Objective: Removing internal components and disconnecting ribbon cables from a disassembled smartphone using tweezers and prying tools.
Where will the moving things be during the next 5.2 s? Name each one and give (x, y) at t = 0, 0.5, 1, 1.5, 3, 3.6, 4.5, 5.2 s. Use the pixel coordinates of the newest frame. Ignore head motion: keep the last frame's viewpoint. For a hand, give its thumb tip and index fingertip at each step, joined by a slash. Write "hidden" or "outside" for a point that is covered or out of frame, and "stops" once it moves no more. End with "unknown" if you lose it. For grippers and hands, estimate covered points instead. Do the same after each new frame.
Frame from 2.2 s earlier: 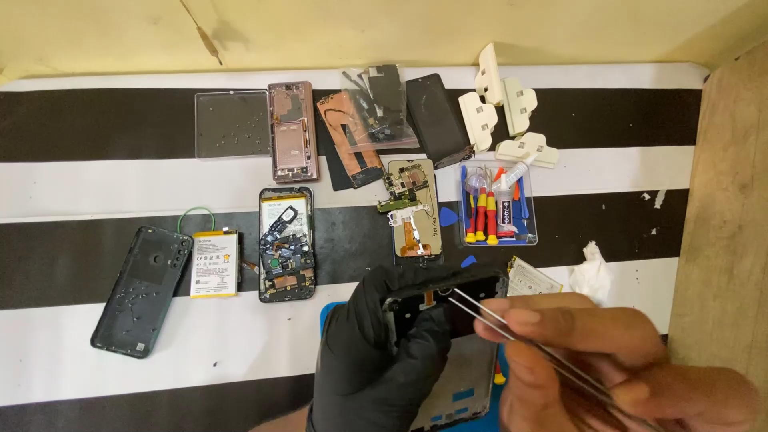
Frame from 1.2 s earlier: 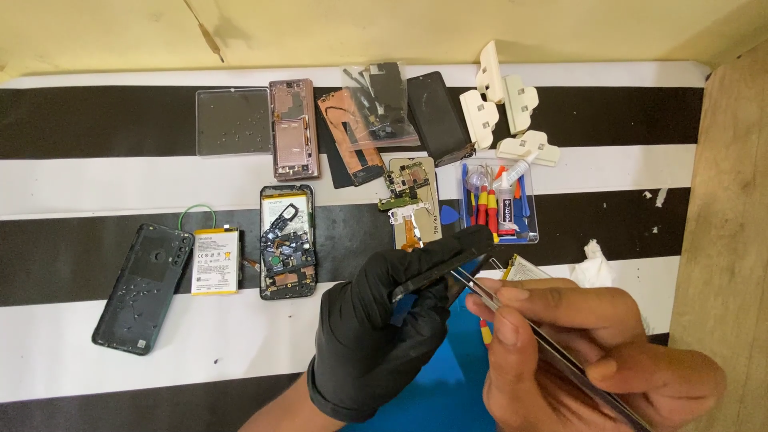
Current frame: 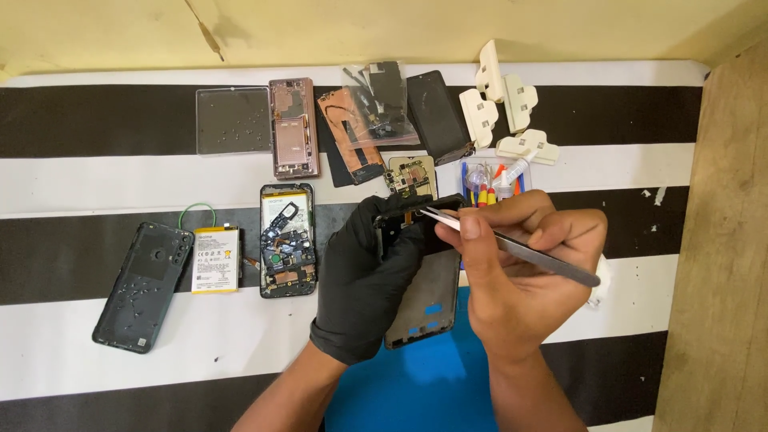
black and gray phone midframe: (427, 276) (426, 255) (430, 278) (425, 272) (431, 281) (433, 258) (432, 267) (430, 266)
metal tweezers: (509, 245) (496, 251) (526, 262) (502, 250) (501, 293) (508, 272) (517, 265) (515, 258)
left hand: (419, 226)/(424, 202) (419, 227)/(413, 201) (421, 223)/(431, 209) (420, 220)/(428, 203) (429, 232)/(433, 209) (412, 229)/(408, 208) (412, 235)/(416, 208) (413, 238)/(411, 216)
right hand: (468, 220)/(538, 234) (457, 214)/(520, 246) (482, 224)/(554, 251) (458, 217)/(525, 244) (466, 254)/(544, 293) (469, 234)/(541, 260) (480, 236)/(552, 255) (475, 237)/(548, 249)

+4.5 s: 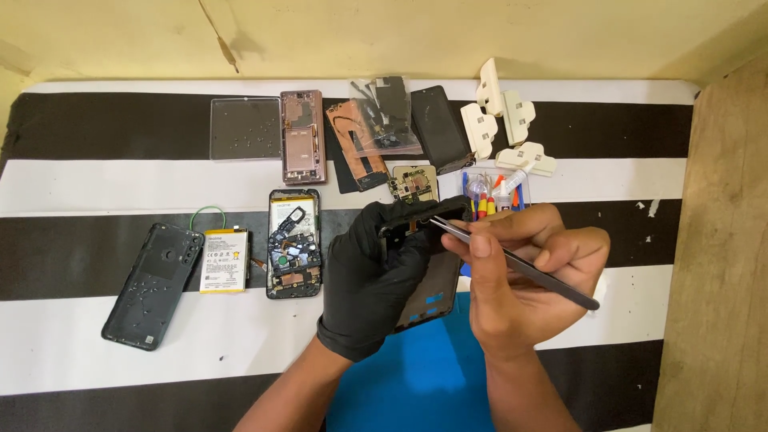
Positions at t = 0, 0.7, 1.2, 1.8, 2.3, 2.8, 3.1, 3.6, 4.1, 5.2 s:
black and gray phone midframe: (434, 266) (432, 265) (429, 271) (439, 315) (438, 306) (431, 253) (433, 250) (435, 269) (440, 290) (441, 310)
metal tweezers: (514, 260) (511, 255) (525, 254) (545, 325) (531, 305) (532, 310) (530, 312) (535, 277) (525, 310) (505, 342)
left hand: (415, 235)/(419, 211) (417, 239)/(415, 218) (412, 232)/(411, 223) (420, 270)/(428, 250) (414, 264)/(424, 241) (423, 270)/(414, 239) (427, 268)/(412, 245) (412, 257)/(406, 240) (411, 269)/(417, 245) (425, 272)/(426, 259)
right hand: (480, 233)/(546, 251) (475, 234)/(542, 246) (501, 240)/(549, 242) (498, 310)/(586, 330) (490, 289)/(572, 306) (488, 277)/(573, 306) (483, 272)/(560, 296) (499, 253)/(559, 266) (486, 281)/(563, 307) (469, 318)/(502, 334)

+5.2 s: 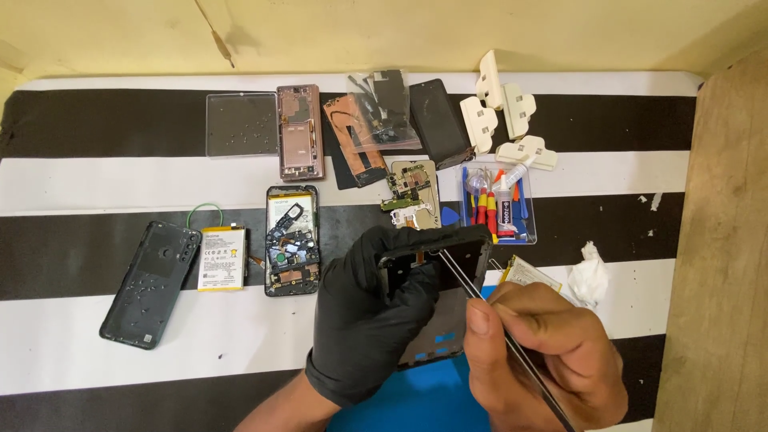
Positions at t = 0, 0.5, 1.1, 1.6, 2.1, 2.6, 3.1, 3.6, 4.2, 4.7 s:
black and gray phone midframe: (442, 306) (447, 286) (411, 253) (417, 255) (417, 257) (419, 256) (421, 255) (432, 290) stops
metal tweezers: (506, 338) (523, 338) (473, 190) (481, 184) (492, 196) (485, 204) (495, 206) (530, 254) (543, 256) (529, 265)
left hand: (425, 268)/(426, 254) (430, 279)/(428, 244) (429, 190)/(413, 186) (414, 199)/(410, 190) (435, 199)/(415, 178) (426, 196)/(412, 181) (415, 198)/(403, 180) (424, 239)/(428, 221) (422, 239)/(427, 213) (417, 246)/(428, 222)
right hand: (470, 314)/(504, 330) (482, 300)/(515, 330) (440, 169)/(448, 199) (463, 173)/(449, 201) (471, 179)/(455, 206) (458, 186)/(451, 211) (466, 189)/(453, 211) (493, 232)/(487, 247) (502, 237)/(495, 257) (484, 251)/(486, 236)

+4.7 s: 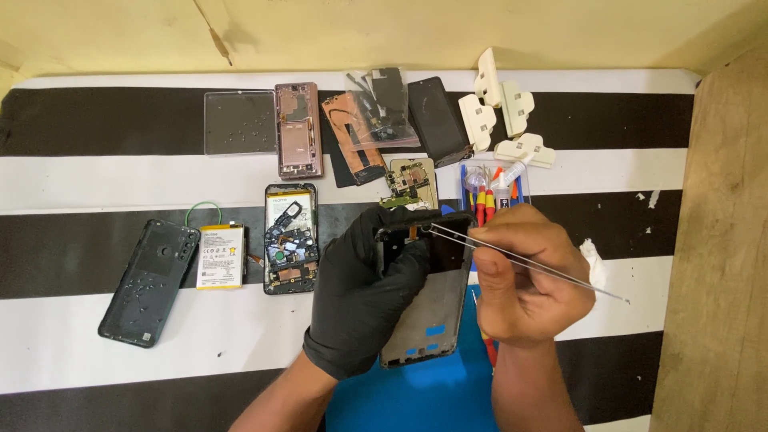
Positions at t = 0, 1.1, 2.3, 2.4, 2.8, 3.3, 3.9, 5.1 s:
black and gray phone midframe: (428, 292) (428, 300) (426, 295) (427, 296) (429, 298) (423, 302) (421, 304) (427, 307)
metal tweezers: (527, 263) (532, 277) (535, 283) (533, 284) (532, 276) stops
left hand: (415, 244)/(426, 219) (415, 260)/(428, 232) (416, 251)/(422, 234) (419, 250)/(426, 233) (422, 252)/(427, 230) (419, 253)/(430, 227) (417, 253)/(427, 231) (429, 250)/(439, 230)
right hand: (482, 249)/(484, 234) (484, 265)/(488, 242) (487, 273)/(494, 244) (485, 272)/(490, 246) (484, 269)/(487, 244) (488, 272)/(491, 247) (480, 266)/(485, 246) (487, 264)/(485, 244)

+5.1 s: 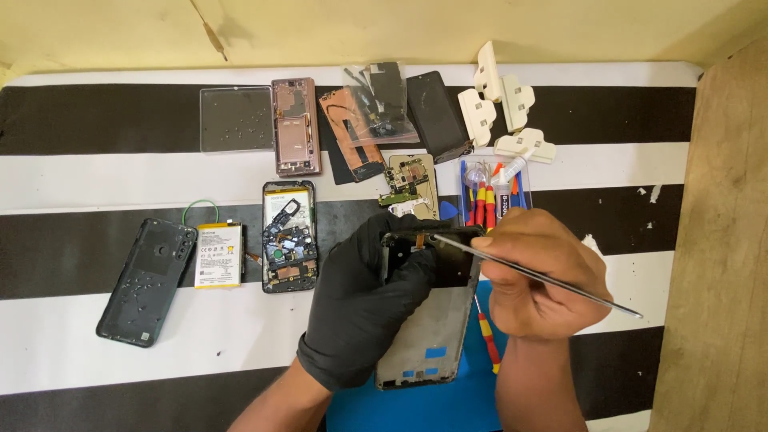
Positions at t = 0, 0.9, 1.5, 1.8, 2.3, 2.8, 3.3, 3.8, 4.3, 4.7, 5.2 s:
metal tweezers: (534, 275) (516, 289) (524, 279) (525, 275) (533, 276) (531, 283) (528, 295) (531, 288) (536, 280) (531, 263) (518, 268)
left hand: (429, 249)/(439, 228) (417, 242)/(422, 223) (423, 248)/(436, 225) (422, 251)/(431, 230) (421, 245)/(428, 220) (421, 246)/(431, 223) (421, 257)/(430, 237) (424, 251)/(434, 235) (422, 259)/(430, 231) (420, 259)/(432, 237) (417, 246)/(428, 230)
right hand: (488, 264)/(486, 243) (475, 260)/(478, 244) (479, 262)/(479, 242) (478, 257)/(475, 242) (487, 259)/(488, 239) (480, 264)/(488, 239) (474, 273)/(486, 251) (479, 279)/(490, 246) (481, 269)/(487, 244) (486, 261)/(482, 235) (471, 249)/(472, 233)

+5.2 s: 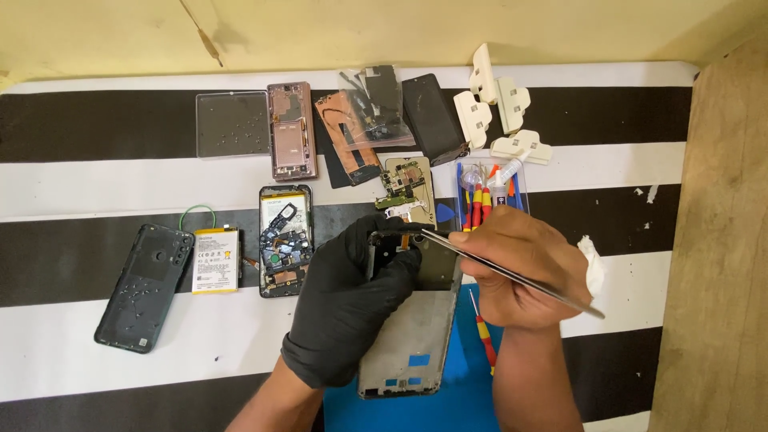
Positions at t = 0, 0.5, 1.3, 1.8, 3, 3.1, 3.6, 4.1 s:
metal tweezers: (511, 272) (518, 267) (521, 278) (529, 285) (513, 253) (514, 256) (558, 283) (691, 283)
left hand: (411, 251)/(422, 234) (409, 251)/(418, 235) (407, 252)/(416, 238) (405, 256)/(418, 235) (405, 254)/(414, 234) (406, 255)/(414, 234) (408, 266)/(424, 242) (426, 303)/(459, 270)
right hand: (464, 254)/(465, 238) (472, 250)/(473, 237) (473, 272)/(473, 244) (477, 273)/(476, 246) (476, 256)/(465, 230) (477, 260)/(465, 233) (512, 295)/(500, 256) (671, 290)/(652, 261)

